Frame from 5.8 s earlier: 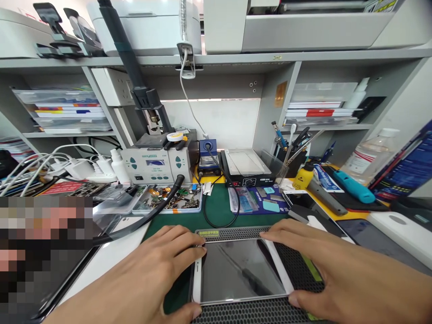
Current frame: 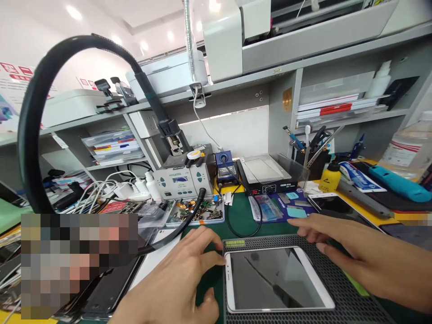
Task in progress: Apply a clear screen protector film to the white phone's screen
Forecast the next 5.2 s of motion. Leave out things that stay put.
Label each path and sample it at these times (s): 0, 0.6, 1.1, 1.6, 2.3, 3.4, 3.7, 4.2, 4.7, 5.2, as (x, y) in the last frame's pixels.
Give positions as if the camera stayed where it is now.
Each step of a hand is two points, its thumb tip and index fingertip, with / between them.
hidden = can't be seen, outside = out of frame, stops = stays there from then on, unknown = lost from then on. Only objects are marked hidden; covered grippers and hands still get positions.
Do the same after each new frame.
left hand: (201, 299)/(230, 279) (204, 300)/(226, 283) (199, 289)/(234, 252) (205, 288)/(237, 260) (213, 281)/(245, 251) (208, 279)/(239, 260) (209, 282)/(243, 259) (209, 286)/(244, 259) (209, 288)/(246, 263) (205, 291)/(242, 288)
right hand: (315, 246)/(294, 227) (310, 245)/(290, 227) (311, 245)/(292, 226) (309, 239)/(288, 224) (306, 237)/(288, 223) (308, 239)/(288, 225) (308, 242)/(289, 224) stops

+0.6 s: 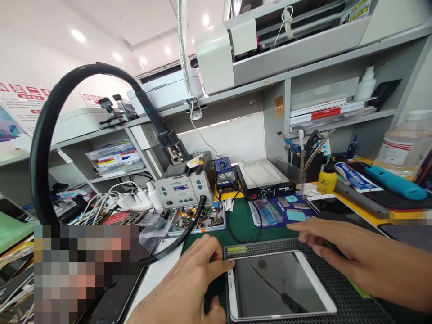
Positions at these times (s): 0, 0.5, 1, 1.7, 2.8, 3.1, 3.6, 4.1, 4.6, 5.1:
left hand: (206, 308)/(228, 291) (202, 297)/(235, 258) (208, 297)/(238, 267) (215, 289)/(246, 257) (210, 287)/(240, 267) (211, 290)/(244, 265) (212, 294)/(245, 265) (211, 296)/(247, 269) (207, 299)/(244, 295) (205, 301)/(240, 299)
right hand: (310, 248)/(289, 230) (311, 248)/(292, 230) (308, 242)/(288, 228) (305, 240)/(287, 227) (306, 242)/(287, 229) stops

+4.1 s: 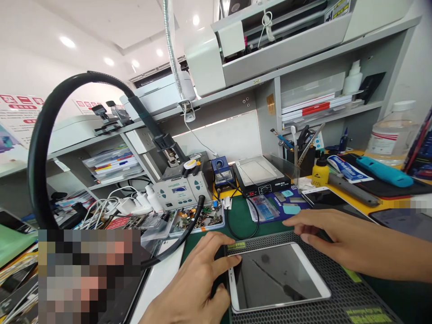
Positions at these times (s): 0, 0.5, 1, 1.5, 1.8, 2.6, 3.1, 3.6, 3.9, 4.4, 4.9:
left hand: (213, 291)/(246, 263) (209, 294)/(244, 288) (207, 296)/(241, 292) (214, 300)/(245, 300) (217, 306)/(248, 307) (220, 316)/(256, 323) (219, 313)/(260, 314) (219, 308)/(252, 304) (215, 300)/(247, 292) (217, 285)/(244, 275) (218, 280)/(242, 269)

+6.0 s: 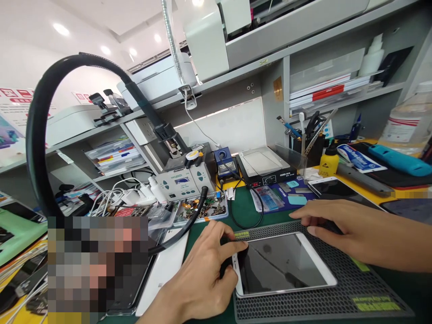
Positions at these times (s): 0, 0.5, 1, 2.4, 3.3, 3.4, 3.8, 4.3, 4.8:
left hand: (225, 271)/(251, 247) (228, 283)/(259, 262) (229, 294)/(260, 277) (230, 266)/(256, 248) (234, 268)/(257, 247) (235, 267)/(259, 248) (241, 268)/(266, 255) (249, 286)/(279, 275) (251, 293)/(286, 286)

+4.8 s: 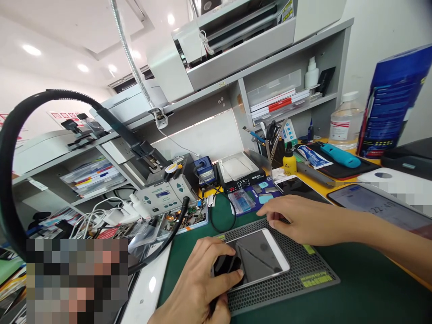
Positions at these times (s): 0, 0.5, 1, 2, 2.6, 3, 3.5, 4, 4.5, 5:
left hand: (219, 289)/(247, 277) (215, 278)/(246, 269) (217, 266)/(239, 250) (229, 271)/(249, 258) (232, 287)/(259, 277) (233, 289)/(261, 277) (232, 270)/(256, 257) (233, 251)/(255, 241) (237, 251)/(255, 236) (238, 266)/(260, 253)

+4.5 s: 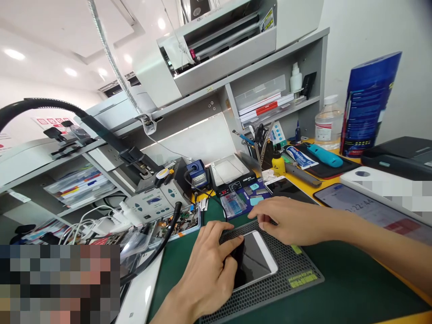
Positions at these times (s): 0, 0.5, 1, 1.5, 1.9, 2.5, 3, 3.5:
left hand: (227, 255)/(245, 238) (227, 271)/(249, 256) (221, 254)/(240, 242) (221, 257)/(243, 250) (226, 261)/(245, 247) (222, 253)/(242, 245) (223, 262)/(243, 253) (223, 254)/(242, 245)

